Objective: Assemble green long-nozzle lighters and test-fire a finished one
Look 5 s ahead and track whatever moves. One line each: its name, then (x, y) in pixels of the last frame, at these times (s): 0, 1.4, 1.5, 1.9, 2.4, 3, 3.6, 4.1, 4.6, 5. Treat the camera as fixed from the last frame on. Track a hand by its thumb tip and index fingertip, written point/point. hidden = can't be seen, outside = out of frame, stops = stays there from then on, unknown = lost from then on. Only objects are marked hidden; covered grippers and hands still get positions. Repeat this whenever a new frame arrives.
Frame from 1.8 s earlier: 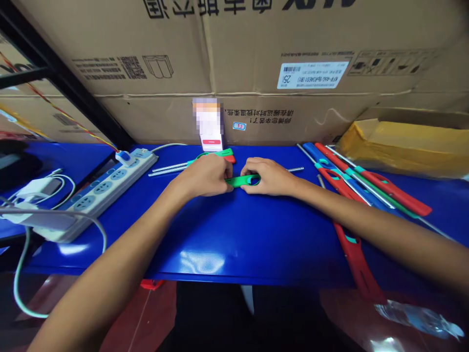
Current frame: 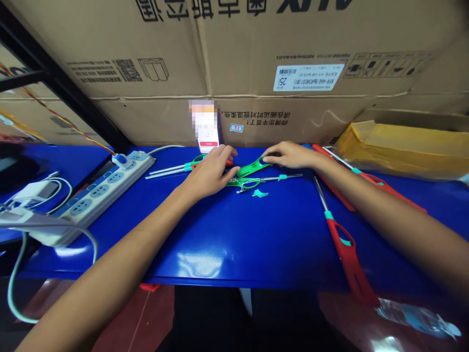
left hand: (238, 168)/(238, 160) (237, 189)/(238, 188) (236, 185)/(237, 184) (233, 183)/(235, 184) (232, 183)/(233, 185) (231, 183)/(230, 187) (230, 182)/(231, 185) (229, 182)/(231, 185) (231, 181)/(234, 183) (229, 182)/(232, 187)
right hand: (262, 161)/(259, 164) (254, 179)/(253, 181) (254, 179)/(253, 181) (254, 180)/(253, 183) (262, 177)/(254, 175) (258, 181)/(247, 175) (258, 180)/(246, 178) (259, 179)/(248, 182) stops

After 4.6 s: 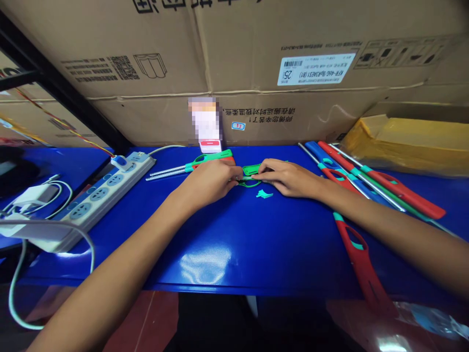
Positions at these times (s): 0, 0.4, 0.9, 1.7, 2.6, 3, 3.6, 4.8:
green lighter casing half (base): (247, 183) (246, 183) (247, 184) (248, 186) (243, 192) (245, 188) stops
clear lighter gas tank: hidden hidden hidden hidden (240, 192) (237, 188) (237, 186) (237, 177)
left hand: (233, 181)/(237, 183) (231, 183)/(235, 188) (234, 183)/(238, 187) (240, 188)/(242, 188) (236, 192)/(237, 192) (232, 191)/(234, 191) (233, 187)/(236, 188) (237, 179)/(239, 178)
right hand: (265, 179)/(250, 183) (264, 182)/(250, 182) (264, 181)/(249, 183) (265, 183)/(248, 186) (277, 185)/(260, 187) (276, 185)/(260, 186) (275, 187)/(260, 186) (268, 186)/(258, 179)

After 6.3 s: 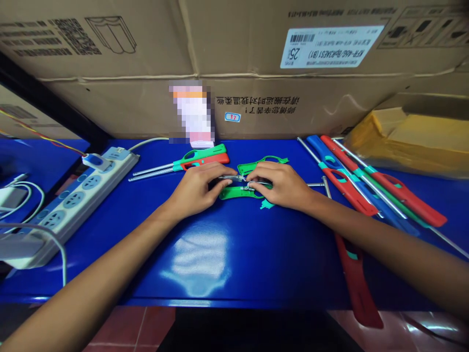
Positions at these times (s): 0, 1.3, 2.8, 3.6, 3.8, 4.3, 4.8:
left hand: (231, 181)/(239, 176) (235, 183)/(242, 177) (239, 186)/(243, 183) (239, 183)/(238, 184) (239, 181)/(234, 187) (239, 181)/(233, 186) (238, 183)/(233, 179)

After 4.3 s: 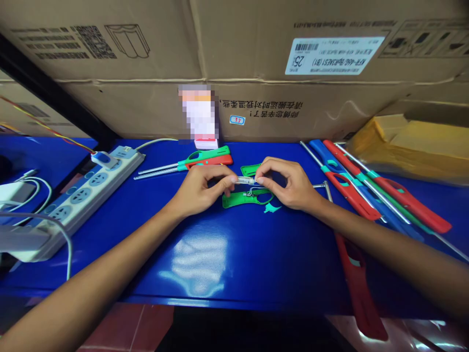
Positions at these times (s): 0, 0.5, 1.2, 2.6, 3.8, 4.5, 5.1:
clear lighter gas tank: (239, 180) (236, 177) (236, 183) (237, 185) (230, 183) (228, 179) (235, 182)
left hand: (243, 180)/(237, 186) (241, 182)/(237, 179) (252, 189)/(245, 185) (253, 195)/(246, 189) (238, 173)/(227, 194) (233, 172)/(225, 194) (241, 175)/(239, 195)
right hand: (256, 179)/(259, 183) (255, 180)/(257, 183) (251, 189)/(252, 189) (252, 187)/(253, 188) (254, 187)/(251, 185) (256, 189)/(252, 191) (256, 190)/(251, 191)

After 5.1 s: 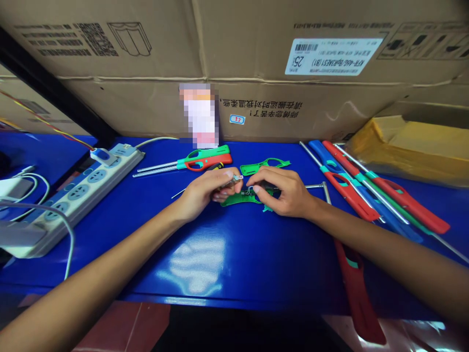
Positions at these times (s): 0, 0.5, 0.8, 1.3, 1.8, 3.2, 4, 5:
clear lighter gas tank: (234, 180) (239, 186) (242, 191) (243, 191) (242, 190) (246, 192) (244, 187) (241, 188)
left hand: (240, 173)/(238, 193) (243, 192)/(242, 199) (240, 196)/(238, 202) (241, 195)/(238, 201) (241, 195)/(239, 200) (247, 199)/(242, 208) (248, 194)/(238, 200) (252, 197)/(241, 207)
right hand: (255, 188)/(250, 190) (247, 195)/(246, 183) (249, 194)/(249, 195) (251, 196)/(248, 194) (248, 194)/(250, 193) (249, 195)/(258, 198) (246, 189)/(253, 195) (245, 192)/(254, 197)

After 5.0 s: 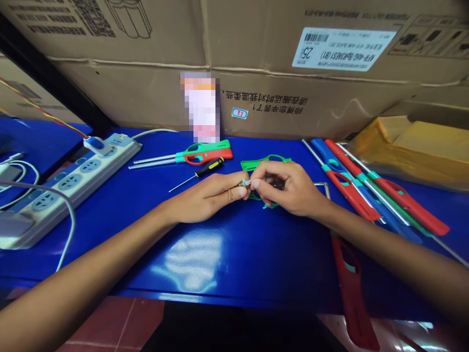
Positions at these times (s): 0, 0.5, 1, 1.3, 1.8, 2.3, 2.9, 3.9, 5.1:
metal lighter nozzle tube with wires: (319, 184) (285, 185) (283, 186) (282, 185) (282, 186) (317, 183) (317, 183) (317, 183) hidden
clear lighter gas tank: (243, 183) (242, 183) (244, 182) (245, 182) (246, 184) (241, 176) (242, 172) (234, 176) (225, 169)
left hand: (254, 192)/(241, 202) (253, 192)/(246, 197) (253, 192)/(245, 198) (252, 191)/(244, 199) (252, 192)/(247, 200) (250, 184)/(250, 195) (249, 178)/(243, 183) (249, 182)/(245, 186) (231, 175)/(231, 174)
right hand: (247, 187)/(255, 193) (249, 190)/(253, 185) (253, 184)/(252, 186) (254, 181)/(254, 184) (250, 182)/(255, 186) (255, 168)/(256, 174) (247, 179)/(251, 174) (249, 176)/(254, 178) (258, 176)/(254, 175)

